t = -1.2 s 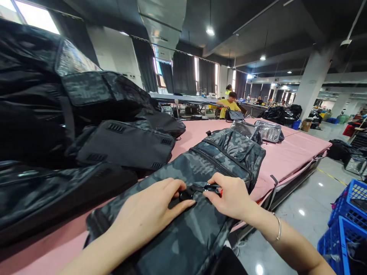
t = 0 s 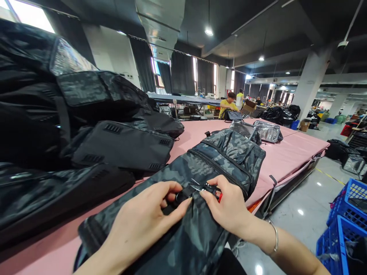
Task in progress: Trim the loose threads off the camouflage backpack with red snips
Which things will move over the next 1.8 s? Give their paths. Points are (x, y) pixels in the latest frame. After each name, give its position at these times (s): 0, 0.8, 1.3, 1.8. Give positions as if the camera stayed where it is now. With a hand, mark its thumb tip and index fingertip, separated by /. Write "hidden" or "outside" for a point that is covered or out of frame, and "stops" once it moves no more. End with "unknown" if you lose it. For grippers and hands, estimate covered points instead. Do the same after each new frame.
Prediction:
red thread snips: (210, 189) (219, 181) (220, 184) (214, 199)
left hand: (190, 199)/(180, 192) (187, 193)/(183, 191) (185, 194)/(188, 197) (188, 189)/(182, 197)
right hand: (203, 191)/(206, 187) (210, 183)/(215, 182) (209, 186)/(214, 184) (203, 201)/(204, 197)

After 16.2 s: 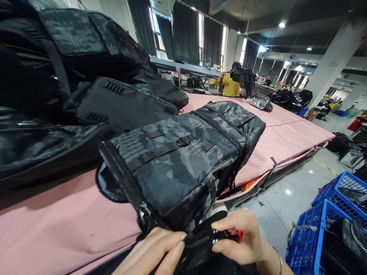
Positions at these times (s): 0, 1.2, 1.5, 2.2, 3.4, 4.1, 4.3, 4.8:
camouflage backpack: hidden hidden (173, 154) (170, 157) (174, 155) (137, 195) (126, 199) (120, 196)
red thread snips: (226, 235) (228, 238) (227, 229) (217, 223) (221, 220) (218, 185) (174, 165) (115, 163)
right hand: (211, 251)/(209, 235) (217, 264)/(216, 256) (216, 246)/(215, 239) (211, 230)/(211, 226) (216, 224)/(214, 224) (201, 187)/(205, 188) (152, 168)/(164, 169) (91, 171)/(104, 166)

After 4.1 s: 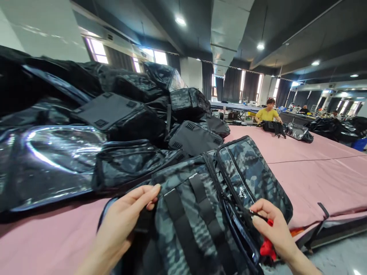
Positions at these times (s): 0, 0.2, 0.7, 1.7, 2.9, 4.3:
camouflage backpack: (206, 210) (201, 211) (198, 207) (200, 211) (199, 211) (201, 208)
red thread snips: (263, 219) (230, 191) (195, 181) (169, 204) (184, 200) (201, 191)
left hand: (165, 188)/(154, 203) (159, 189)/(149, 209) (153, 191)/(148, 206) (148, 202)/(149, 200) (152, 200)/(145, 199) (121, 181)/(122, 186)
right hand: (249, 217)/(250, 218) (218, 191)/(222, 192) (185, 185)/(189, 182) (162, 205)/(164, 200) (171, 206)/(177, 199) (194, 190)/(197, 188)

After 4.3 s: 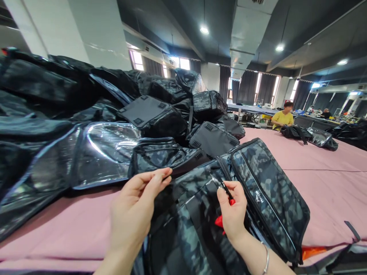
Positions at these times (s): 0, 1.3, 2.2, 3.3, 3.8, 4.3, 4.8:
camouflage backpack: (224, 208) (218, 207) (215, 206) (210, 202) (206, 202) (209, 199) (208, 199)
red thread snips: (225, 192) (219, 191) (214, 193) (247, 237) (243, 246) (237, 253) (255, 254)
left hand: (161, 174)/(160, 178) (203, 179)/(201, 177) (201, 178)/(199, 181) (199, 259)/(200, 251) (221, 234)/(218, 243) (221, 236)/(219, 244) (230, 226)/(229, 232)
right hand: (219, 190)/(221, 188) (219, 192)/(219, 188) (211, 194)/(213, 190) (240, 234)/(240, 229) (241, 247)/(240, 243) (234, 252)/(231, 250) (250, 249)/(250, 242)

